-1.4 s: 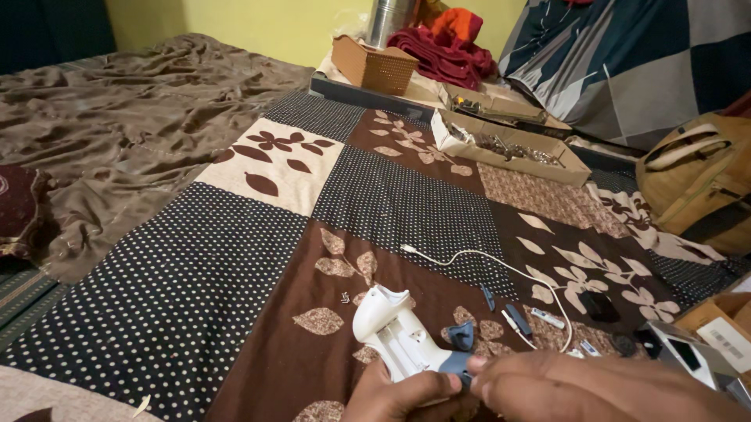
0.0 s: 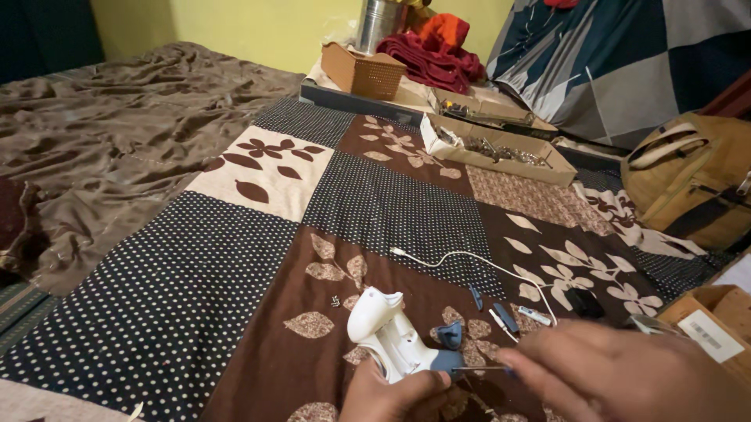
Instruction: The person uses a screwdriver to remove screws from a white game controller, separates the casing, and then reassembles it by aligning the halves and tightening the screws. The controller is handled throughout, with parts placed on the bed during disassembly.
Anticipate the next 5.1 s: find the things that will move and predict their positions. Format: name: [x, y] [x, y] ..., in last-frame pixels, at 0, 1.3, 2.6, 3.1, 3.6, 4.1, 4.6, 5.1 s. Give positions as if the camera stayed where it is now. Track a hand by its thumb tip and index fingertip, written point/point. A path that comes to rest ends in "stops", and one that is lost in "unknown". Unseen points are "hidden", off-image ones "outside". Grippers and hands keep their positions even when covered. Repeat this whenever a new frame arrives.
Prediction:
white game controller: [397, 342] [379, 336] [381, 334] [384, 336] [374, 333] [389, 340] stops
blue-handled screwdriver: [505, 369] [488, 358] [471, 366] [493, 373] [568, 360] [462, 358] [466, 351] [463, 362]
left hand: [439, 378]/[432, 355] [422, 358]/[407, 341] [419, 358]/[406, 341] [422, 363]/[406, 343] [410, 352]/[406, 333] [396, 331]/[425, 333] [385, 325]/[416, 339] [393, 328]/[413, 336]
right hand: [518, 386]/[508, 348] [529, 407]/[523, 358] outside/[510, 383] [496, 394]/[501, 382] [573, 379]/[563, 355] [440, 369]/[437, 333] [442, 387]/[436, 333] [446, 384]/[436, 335]

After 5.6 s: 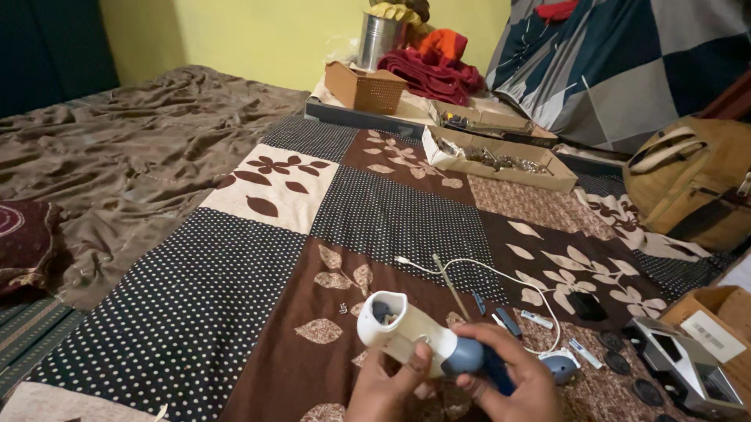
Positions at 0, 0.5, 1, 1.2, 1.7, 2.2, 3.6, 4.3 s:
white game controller: [413, 338] [408, 344] [364, 333] [363, 333] [367, 334] [372, 338] [380, 341] [389, 338]
blue-handled screwdriver: [485, 347] [475, 363] [512, 356] [525, 374] [520, 376] [512, 376] [470, 360] [479, 366]
left hand: [425, 339]/[418, 323] [431, 361]/[418, 327] [383, 323]/[404, 317] [382, 322]/[396, 314] [384, 324]/[400, 319] [393, 331]/[402, 320] [412, 339]/[401, 330] [424, 342]/[416, 336]
right hand: [459, 375]/[454, 332] [450, 378]/[451, 333] [515, 378]/[506, 350] [536, 403]/[525, 374] [515, 403]/[508, 374] [494, 391]/[493, 376] [491, 398]/[491, 375] [506, 421]/[494, 389]

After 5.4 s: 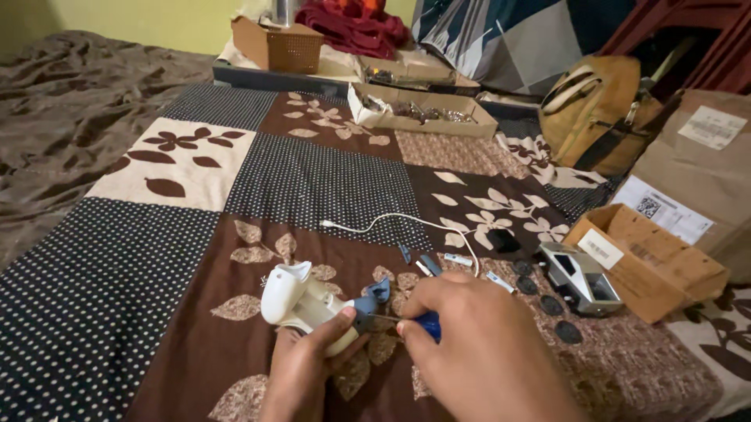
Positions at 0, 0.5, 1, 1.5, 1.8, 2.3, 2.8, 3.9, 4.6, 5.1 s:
white game controller: [312, 308] [316, 307] [319, 308] [322, 304] [328, 306] [326, 306] [319, 303] [318, 300] [301, 293] [310, 299]
blue-handled screwdriver: [420, 324] [395, 326] [437, 326] [414, 326] [431, 330] [432, 330] [391, 327] [429, 334] hidden hidden
left hand: [344, 308]/[329, 295] [356, 318]/[345, 307] [357, 316]/[346, 304] [357, 313]/[349, 313] [364, 319]/[353, 309] [362, 319]/[356, 314] [357, 317]/[349, 307] [353, 320]/[343, 307] [344, 319]/[334, 314] [350, 327]/[345, 318]
right hand: [409, 332]/[413, 313] [432, 352]/[434, 339] [420, 329]/[425, 321] [426, 347]/[428, 337] [426, 333]/[431, 327] [427, 338]/[428, 330] [434, 369]/[428, 351] [421, 340]/[418, 329] [427, 365]/[421, 351] [433, 363]/[431, 345]

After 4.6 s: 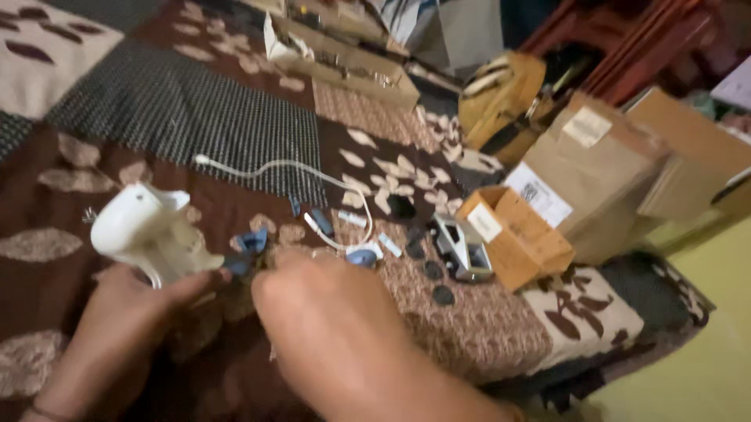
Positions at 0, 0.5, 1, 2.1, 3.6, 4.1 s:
white game controller: [158, 240] [165, 248] [166, 244] [184, 248] [237, 231] [237, 231]
blue-handled screwdriver: hidden hidden [279, 302] [274, 251] [250, 267] [252, 272]
left hand: [212, 275]/[204, 269] [215, 284]/[213, 274] [219, 280]/[217, 268] [224, 258]/[216, 248] [247, 283]/[252, 262] [250, 283]/[255, 252]
right hand: [291, 329]/[287, 313] [300, 326]/[301, 307] [282, 296]/[287, 295] [289, 276]/[298, 232] [265, 301]/[290, 254] [264, 304]/[287, 257]

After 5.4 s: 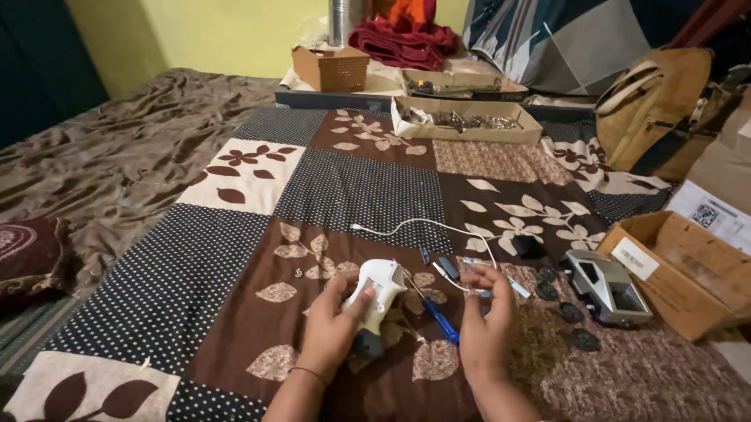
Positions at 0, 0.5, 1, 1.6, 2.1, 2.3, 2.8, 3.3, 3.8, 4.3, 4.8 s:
white game controller: [375, 302] [360, 298] [363, 295] [374, 295] [376, 297] [379, 299] [367, 298] [367, 293] stops
blue controller grip cap: hidden [481, 302] [472, 285] [426, 284] [410, 296] [412, 296] [396, 310] [395, 311] stops
left hand: [368, 294]/[362, 278] [352, 288]/[344, 267] [352, 293]/[342, 262] [355, 309]/[363, 272] [360, 308]/[378, 272] [361, 312]/[381, 277] [352, 315]/[369, 282] [357, 316]/[360, 277] [368, 329]/[383, 290] [368, 331]/[383, 292] [375, 324]/[362, 276]
right hand: [472, 290]/[476, 269] [498, 306]/[491, 286] [465, 294]/[471, 276] [421, 299]/[420, 277] [407, 309]/[412, 284] [407, 311]/[410, 286] [390, 325]/[396, 299] [394, 326]/[398, 302] [394, 332]/[398, 309] [393, 330]/[395, 303] [406, 327]/[397, 300]

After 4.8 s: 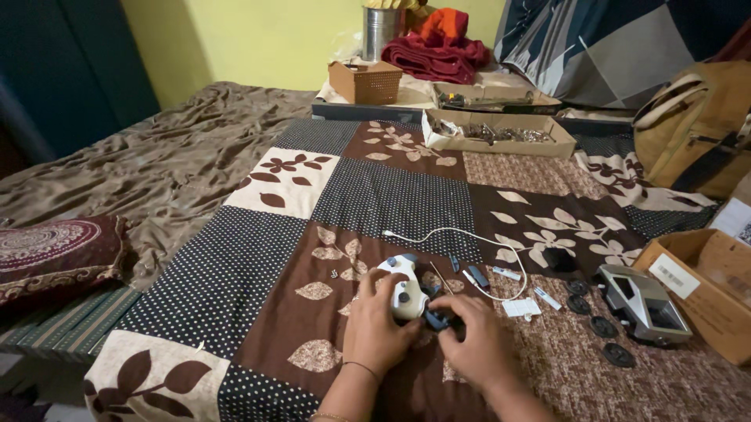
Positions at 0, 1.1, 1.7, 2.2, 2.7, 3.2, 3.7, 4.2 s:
white game controller: [406, 291] [433, 288] [427, 289] [429, 308] [429, 302] [408, 301] stops
blue controller grip cap: [438, 318] [447, 294] [470, 286] [475, 289] [475, 285] [454, 298] [444, 305] [436, 301]
left hand: [416, 324]/[404, 276] [430, 336]/[412, 263] [425, 321]/[416, 298] [410, 304]/[424, 256] [414, 324]/[411, 284] [411, 309]/[393, 266] [416, 320]/[412, 273] [414, 315]/[408, 265]
right hand: [446, 328]/[437, 302] [441, 307]/[440, 276] [464, 296]/[467, 274] [463, 301]/[474, 266] [462, 298]/[471, 268] [452, 308]/[449, 293] [446, 316]/[445, 290] [435, 318]/[439, 291]

